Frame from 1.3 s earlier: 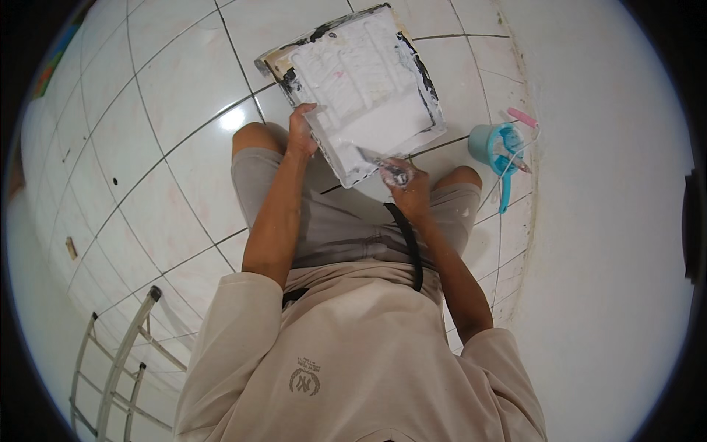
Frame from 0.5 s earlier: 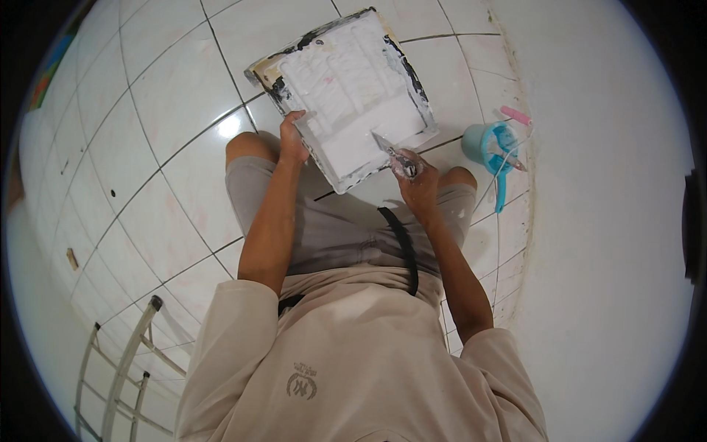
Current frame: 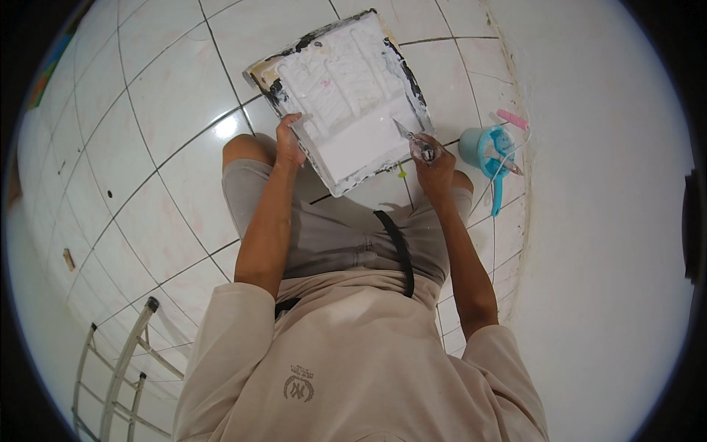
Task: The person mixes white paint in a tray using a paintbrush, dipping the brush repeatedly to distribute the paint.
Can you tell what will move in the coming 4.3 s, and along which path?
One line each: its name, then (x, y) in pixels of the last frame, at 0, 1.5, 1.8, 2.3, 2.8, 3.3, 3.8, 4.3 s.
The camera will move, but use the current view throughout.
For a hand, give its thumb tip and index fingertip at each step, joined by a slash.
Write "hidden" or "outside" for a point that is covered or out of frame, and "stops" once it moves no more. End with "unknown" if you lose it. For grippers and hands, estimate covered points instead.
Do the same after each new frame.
paint-stained paintbrush: (415, 140) (428, 137) (428, 136) (422, 133) (412, 144) (375, 170) (366, 176) (370, 170)
right hand: (415, 145)/(420, 137) (425, 138)/(430, 129) (425, 136)/(432, 127) (414, 134)/(419, 123) (409, 148)/(417, 140) (372, 182)/(377, 164) (365, 184)/(370, 168) (369, 180)/(375, 167)

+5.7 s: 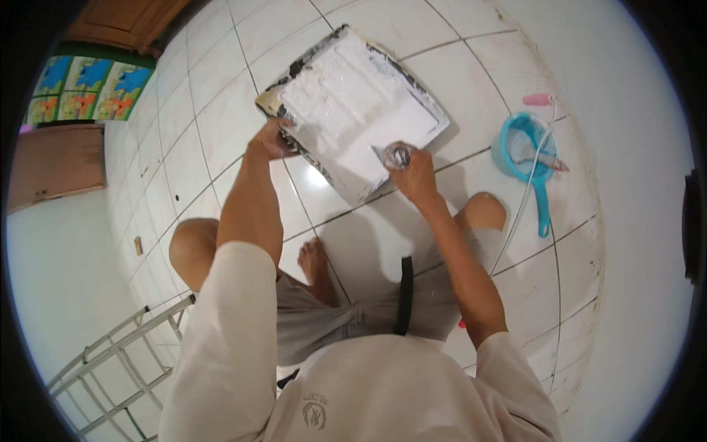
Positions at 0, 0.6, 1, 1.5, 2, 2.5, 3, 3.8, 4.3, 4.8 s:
black paint tray with white paint: (353, 112) (354, 110) (346, 120) (349, 126) (345, 123) stops
paint-stained paintbrush: (392, 156) (401, 157) (407, 162) (403, 169) (420, 147) (436, 122) (430, 127) (396, 165) (367, 204) (385, 181)
left hand: (296, 123)/(302, 123) (287, 127)/(293, 129) (294, 135)/(303, 132) (304, 156)/(309, 146) stops
right hand: (386, 158)/(391, 154) (394, 158)/(400, 154) (407, 161)/(411, 159) (399, 170)/(404, 164) (414, 147)/(421, 144) (428, 123)/(434, 119) (425, 129)/(430, 122) (391, 168)/(396, 159) (368, 207)/(371, 196) (379, 187)/(385, 180)

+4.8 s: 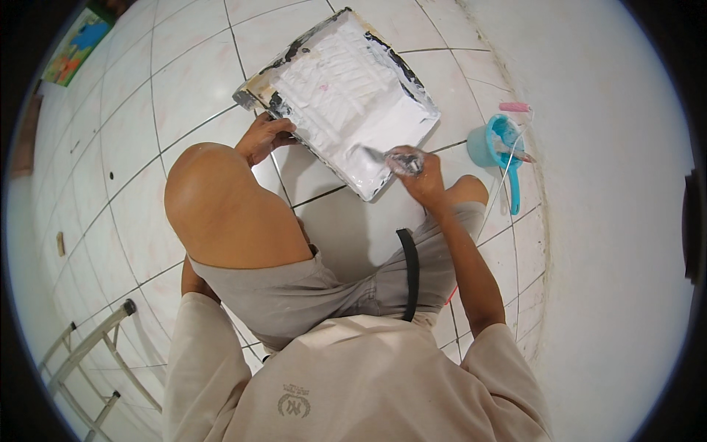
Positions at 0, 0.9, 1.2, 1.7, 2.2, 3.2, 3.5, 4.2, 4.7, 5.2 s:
paint-stained paintbrush: (393, 159) (425, 129) (419, 127) (408, 130) (393, 149) (428, 111) (402, 140) (426, 117) (425, 107) (406, 123)
right hand: (389, 164)/(391, 158) (422, 128)/(427, 122) (415, 130)/(417, 123) (406, 129)/(409, 122) (392, 156)/(394, 142) (421, 113)/(426, 104) (401, 149)/(404, 134) (420, 120)/(424, 112) (418, 110)/(423, 104) (401, 128)/(407, 119)

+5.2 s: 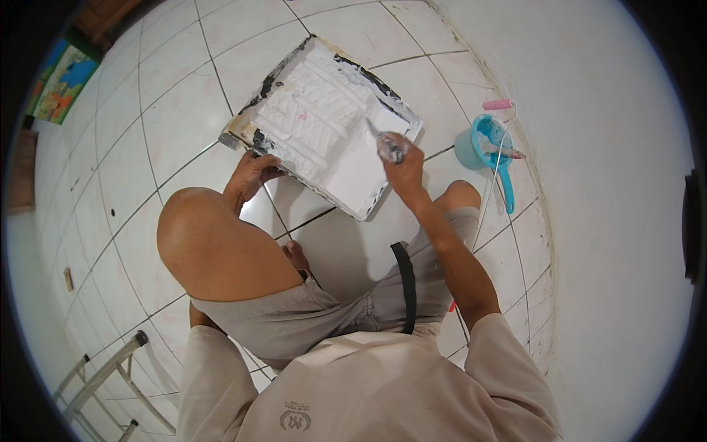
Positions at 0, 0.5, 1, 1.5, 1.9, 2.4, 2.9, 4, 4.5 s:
paint-stained paintbrush: (384, 143) (362, 188) (410, 138) (409, 143) (382, 188) (375, 196) (383, 185) (394, 172) (382, 189)
right hand: (380, 149)/(385, 139) (361, 197)/(362, 179) (407, 139)/(409, 133) (407, 147)/(409, 138) (380, 195)/(380, 183) (373, 203)/(375, 191) (384, 185)/(386, 179) (389, 177)/(393, 168) (376, 192)/(379, 185)

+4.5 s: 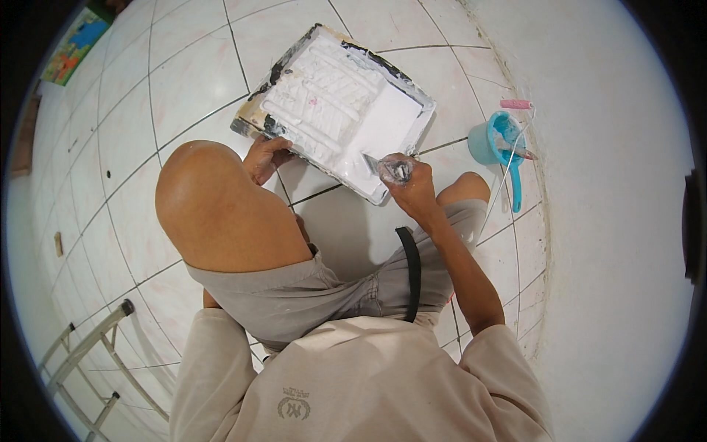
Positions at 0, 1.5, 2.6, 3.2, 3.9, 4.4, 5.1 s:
black paint tray with white paint: (337, 113) (341, 112) (342, 109) (345, 108) (347, 109) stops
paint-stained paintbrush: (388, 169) (409, 136) (435, 100) (430, 92) (435, 101) (429, 100) (434, 112)
left hand: (291, 141)/(289, 123) (294, 141)/(292, 126) (298, 143)/(296, 127) (301, 143)/(299, 127) (303, 144)/(300, 127) stops
right hand: (381, 172)/(385, 165) (402, 138)/(408, 137) (425, 104)/(431, 101) (424, 97)/(428, 92) (433, 104)/(436, 99) (427, 102)/(430, 98) (432, 115)/(436, 108)

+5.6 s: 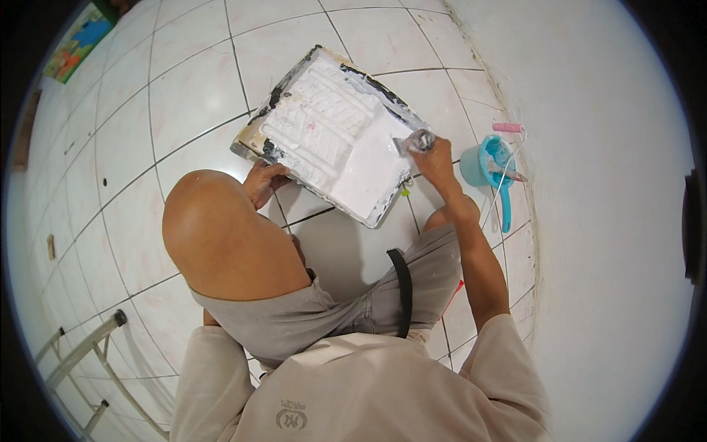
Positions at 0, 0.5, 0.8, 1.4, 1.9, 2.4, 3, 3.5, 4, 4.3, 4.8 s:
paint-stained paintbrush: (415, 143) (386, 188) (383, 197) (387, 183) (385, 193) (405, 174) (399, 182) (395, 183) (417, 148) (419, 148) (421, 130)
right hand: (405, 145)/(411, 144) (382, 192)/(385, 183) (379, 203)/(381, 192) (378, 190)/(381, 184) (383, 196)/(385, 191) (398, 181)/(401, 176) (396, 181)/(399, 177) (396, 180)/(398, 176) (411, 151)/(414, 148) (412, 150)/(415, 146) (413, 135)/(416, 130)

